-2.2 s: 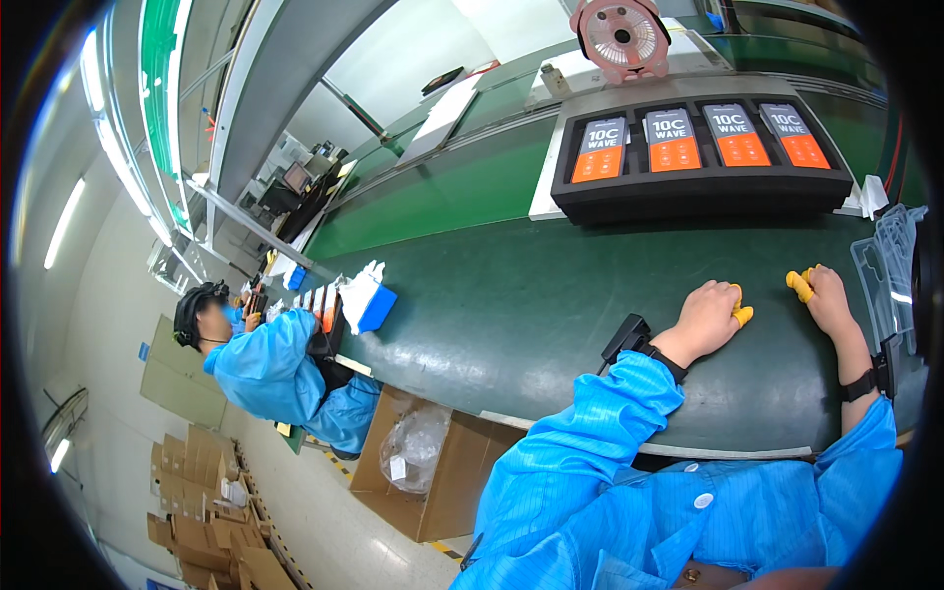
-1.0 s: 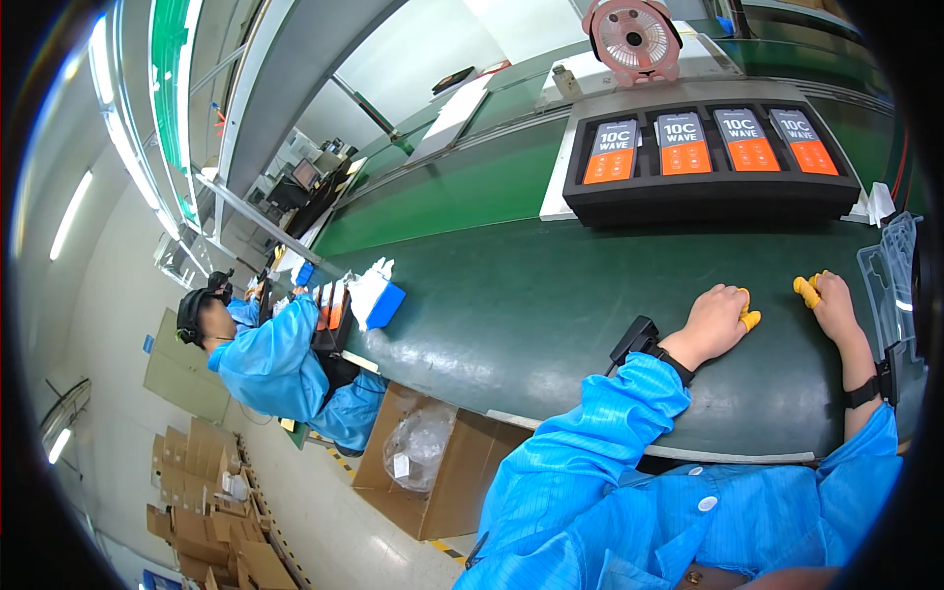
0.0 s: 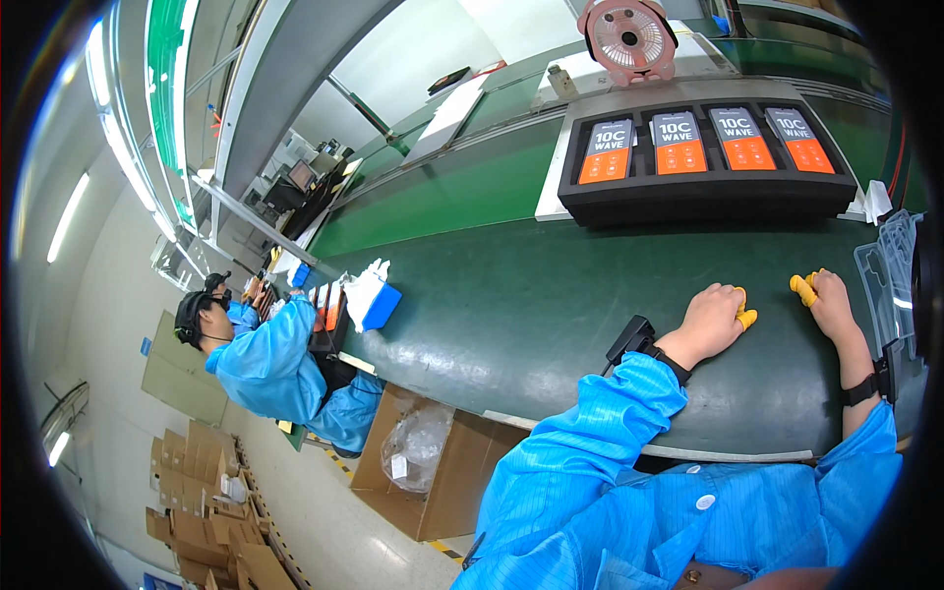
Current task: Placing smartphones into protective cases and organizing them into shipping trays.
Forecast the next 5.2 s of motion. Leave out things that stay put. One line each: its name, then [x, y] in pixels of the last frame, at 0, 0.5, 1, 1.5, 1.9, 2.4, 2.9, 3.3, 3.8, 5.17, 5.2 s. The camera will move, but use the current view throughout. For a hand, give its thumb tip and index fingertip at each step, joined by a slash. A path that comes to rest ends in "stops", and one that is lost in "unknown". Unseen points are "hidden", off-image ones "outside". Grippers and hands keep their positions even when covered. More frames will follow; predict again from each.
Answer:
right hand: [808, 288]/[813, 295] [802, 288]/[808, 294] [782, 283]/[796, 264] [764, 278]/[778, 246] [764, 279]/[777, 244] [763, 288]/[772, 256] stops

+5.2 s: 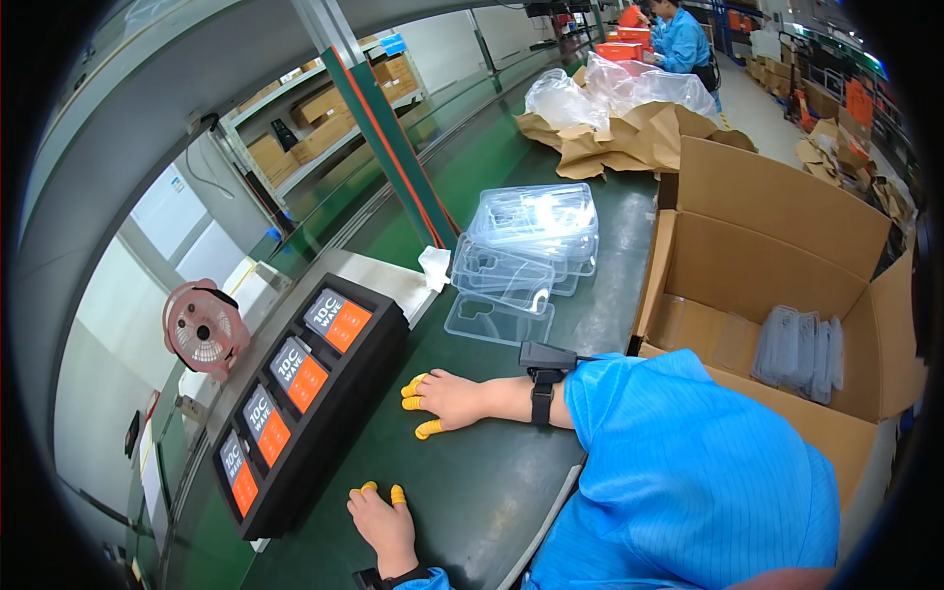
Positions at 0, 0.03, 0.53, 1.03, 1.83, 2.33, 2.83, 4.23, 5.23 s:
right hand: [423, 433]/[409, 404] [423, 433]/[409, 403] [427, 434]/[411, 405] [444, 408]/[422, 384] [444, 407]/[423, 384] [443, 408]/[423, 384] [441, 407]/[422, 384] [424, 382]/[419, 359] [433, 290]/[432, 285]

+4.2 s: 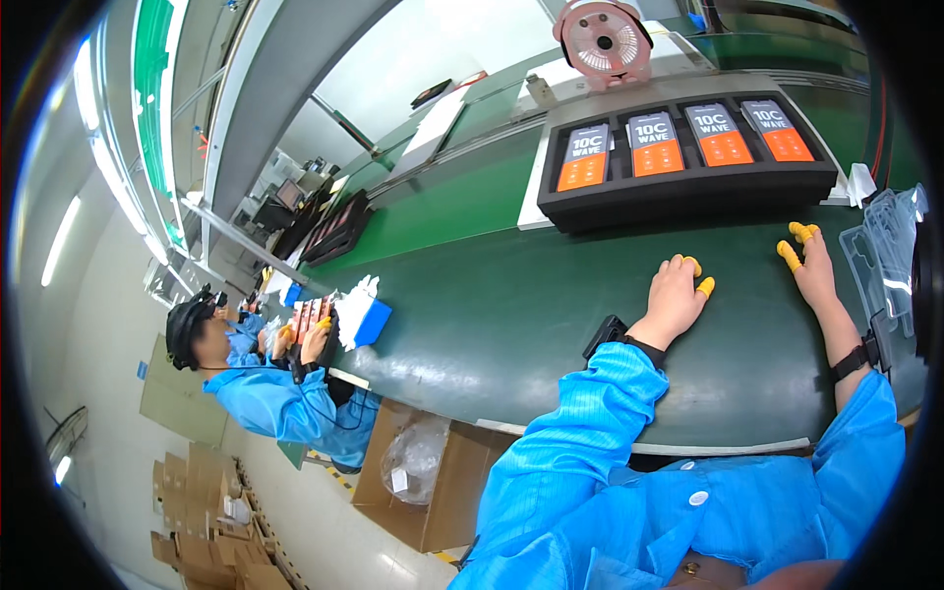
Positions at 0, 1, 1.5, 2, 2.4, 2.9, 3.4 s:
black foam tray stack with screen-up 10C Wave phones: [684, 156] [684, 156] [691, 159] [578, 373] [411, 479] outside outside
left hand: [704, 285]/[693, 275] [506, 245]/[520, 249] [559, 230]/[572, 234] [450, 477]/[471, 474] [381, 577]/[394, 564] unknown
right hand: [783, 249]/[793, 230] [826, 196]/[824, 192] [839, 180]/[825, 193] [787, 288]/[758, 320] [622, 350]/[615, 358] [316, 474]/[329, 488] [308, 572]/[317, 582]

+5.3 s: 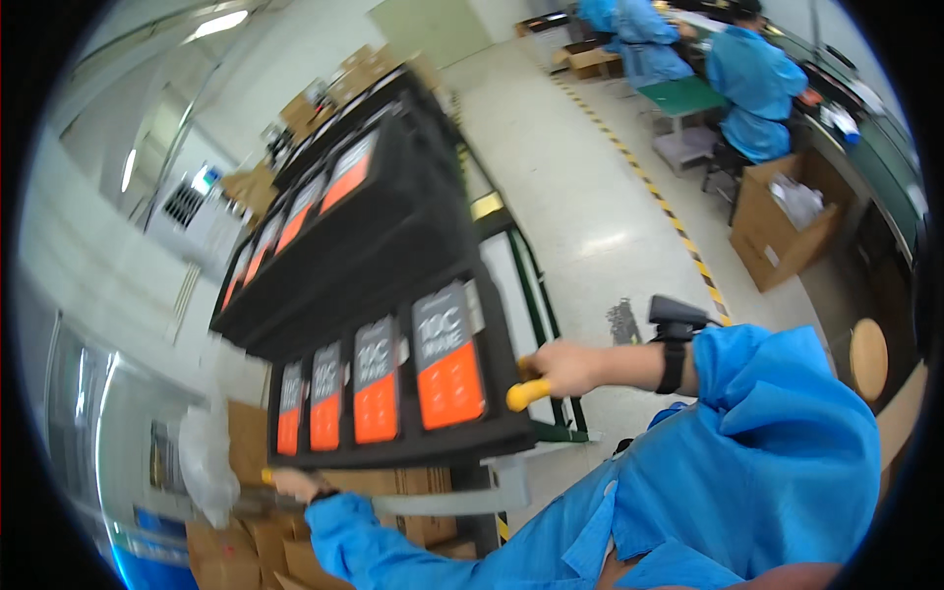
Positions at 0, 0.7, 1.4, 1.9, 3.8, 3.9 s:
black foam tray stack with orange-backed phones: [715, 21] [715, 21] [715, 21] [715, 21] [851, 163] [851, 165]
left hand: [266, 486]/[272, 479] [724, 280]/[742, 276] [866, 201]/[876, 232] [873, 198]/[873, 207] [887, 177]/[887, 172] [888, 178]/[888, 174]
right hand: [516, 406]/[534, 395] [760, 315]/[739, 311] [857, 240]/[856, 237] [911, 254]/[916, 262] [911, 244]/[912, 248] [910, 244]/[911, 247]

